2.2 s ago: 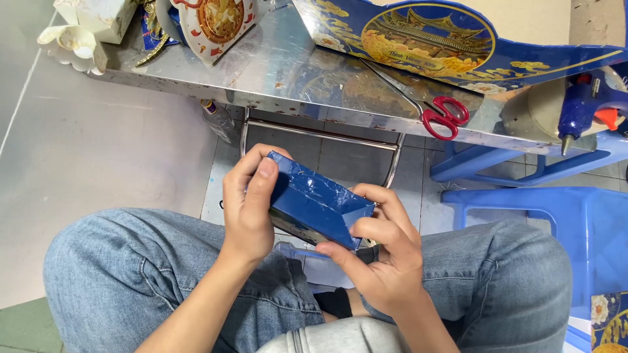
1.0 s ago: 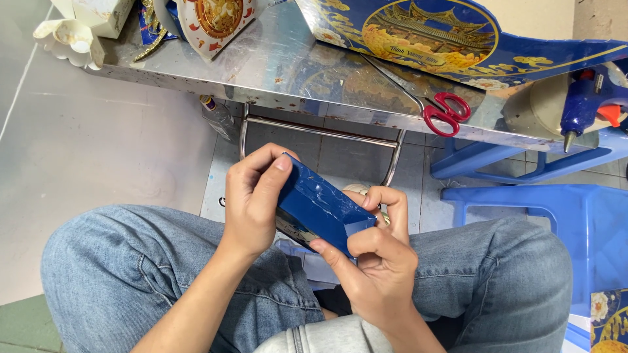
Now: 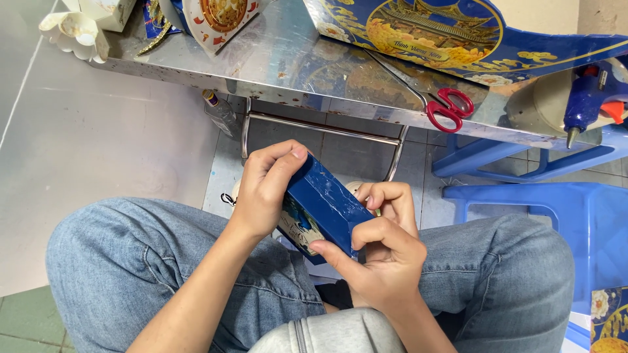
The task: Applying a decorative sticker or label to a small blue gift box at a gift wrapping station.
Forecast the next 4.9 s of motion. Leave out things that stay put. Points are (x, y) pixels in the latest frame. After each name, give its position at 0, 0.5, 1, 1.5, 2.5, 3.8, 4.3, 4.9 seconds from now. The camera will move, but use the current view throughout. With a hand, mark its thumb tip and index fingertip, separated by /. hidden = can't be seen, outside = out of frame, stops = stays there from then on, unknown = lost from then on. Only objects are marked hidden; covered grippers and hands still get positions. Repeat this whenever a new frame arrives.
small blue gift box: (320, 208) (318, 219) (318, 219) (317, 219) (301, 182) (291, 204) stops
left hand: (303, 149)/(297, 179) (319, 157)/(296, 185) (323, 163)/(303, 188) (316, 159)/(315, 185) (272, 145)/(283, 149) (284, 144)/(280, 175) (276, 137)/(252, 173) (277, 135)/(253, 174)
right hand: (315, 246)/(355, 252) (313, 247)/(353, 261) (320, 243)/(368, 264) (306, 287)/(353, 256) (363, 197)/(362, 192) (337, 229)/(330, 221) (329, 229)/(324, 221) (335, 233)/(327, 221)

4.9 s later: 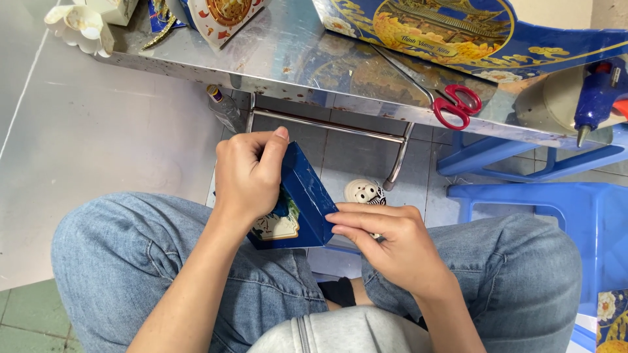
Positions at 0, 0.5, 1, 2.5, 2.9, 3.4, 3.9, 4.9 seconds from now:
small blue gift box: (294, 200) (292, 197) (291, 202) (298, 184) (292, 181) (289, 178) (289, 175) (300, 192)
left hand: (281, 131)/(256, 170) (272, 126)/(248, 165) (283, 133)/(255, 171) (261, 136)/(278, 142) (246, 137)/(268, 139) (237, 132)/(262, 136) (232, 131)/(263, 138) (274, 144)/(285, 144)
right hand: (339, 230)/(330, 218) (340, 219)/(332, 213) (334, 221)/(327, 215) (349, 213)/(360, 204) (323, 231)/(339, 220) (329, 225)/(347, 232) (330, 225)/(353, 219) (351, 208)/(349, 193)

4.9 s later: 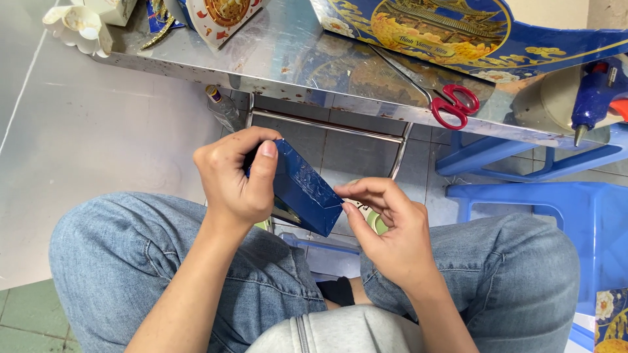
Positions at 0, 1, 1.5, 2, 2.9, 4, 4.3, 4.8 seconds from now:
small blue gift box: (296, 191) (290, 193) (275, 185) (278, 185) (288, 191) (285, 196) (286, 196) (292, 192)
left hand: (271, 143)/(281, 143) (283, 146)/(286, 150) (329, 185)/(311, 169) (304, 169)/(294, 156) (278, 153)/(281, 145) (276, 151)/(282, 163) (268, 145)/(278, 160) (253, 138)/(275, 149)
right hand: (348, 208)/(346, 192) (337, 208)/(341, 188) (330, 214)/(328, 194) (340, 208)/(333, 189) (339, 207)/(336, 190) (334, 217)/(347, 226) (335, 212)/(352, 233) (350, 214)/(351, 221)

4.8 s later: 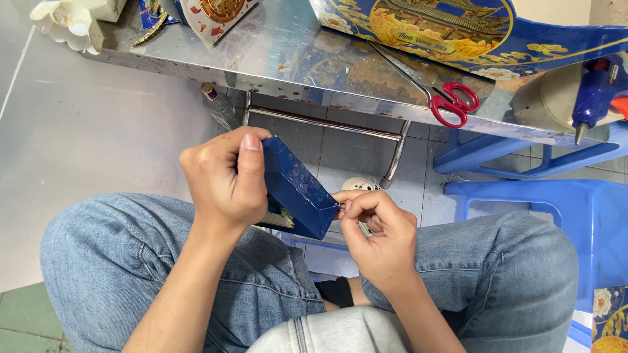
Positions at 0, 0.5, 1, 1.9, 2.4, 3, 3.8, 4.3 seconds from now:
small blue gift box: (291, 190) (289, 197) (285, 192) (285, 188) (271, 186) (271, 182) (299, 190) (301, 190)
left hand: (251, 135)/(273, 147) (276, 143)/(286, 156) (270, 148)/(278, 147) (264, 150)/(273, 144) (290, 162)/(285, 155) (294, 167)/(285, 152) (261, 157)/(273, 151) (262, 157)/(274, 151)
right hand: (350, 212)/(351, 219) (338, 213)/(353, 206) (338, 205)/(348, 213) (344, 202)/(357, 215) (338, 205)/(351, 214) (330, 209)/(351, 223) (375, 183)/(398, 183) (368, 187)/(397, 195)

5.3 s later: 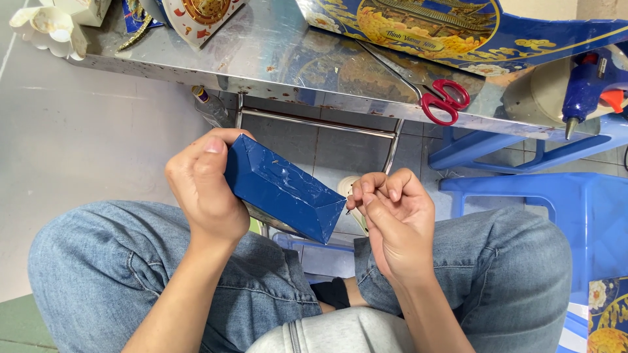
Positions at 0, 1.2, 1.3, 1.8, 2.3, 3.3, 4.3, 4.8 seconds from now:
small blue gift box: (285, 189) (295, 196) (295, 196) (302, 198) stops
left hand: (217, 135)/(260, 151) (233, 146)/(272, 162) (233, 147)/(272, 163) (241, 148)/(276, 163) (243, 148)/(277, 162) (240, 151)/(275, 163) (243, 150)/(275, 161) (249, 153)/(280, 161)
right hand: (361, 198)/(395, 201) (371, 198)/(409, 197) (373, 195)/(411, 199) (365, 193)/(393, 200) (362, 198)/(397, 205) (364, 193)/(390, 207) (376, 192)/(406, 202) (380, 193)/(409, 201)

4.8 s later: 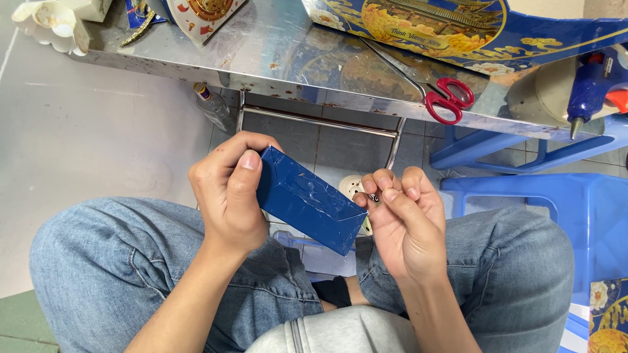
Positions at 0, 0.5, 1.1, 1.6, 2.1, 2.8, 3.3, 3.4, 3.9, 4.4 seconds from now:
small blue gift box: (309, 201) (311, 202) (312, 204) (309, 202) (296, 199) (290, 198) (290, 199) (289, 199) (289, 201) (282, 201)
left hand: (253, 152)/(283, 160) (257, 156)/(285, 162) (258, 159)/(284, 164) (255, 157)/(282, 162) (281, 161)/(281, 160) (272, 144)/(282, 160) (270, 143)/(280, 163) (269, 141)/(279, 162) (265, 144)/(279, 166) (271, 143)/(277, 166)
right hand: (383, 194)/(412, 202) (386, 196)/(414, 202) (381, 188)/(412, 205) (366, 195)/(380, 176) (346, 204)/(339, 204) (342, 207)/(339, 202) (343, 203)/(350, 204) (340, 210)/(347, 199) (342, 206)/(358, 217) (334, 214)/(344, 228)

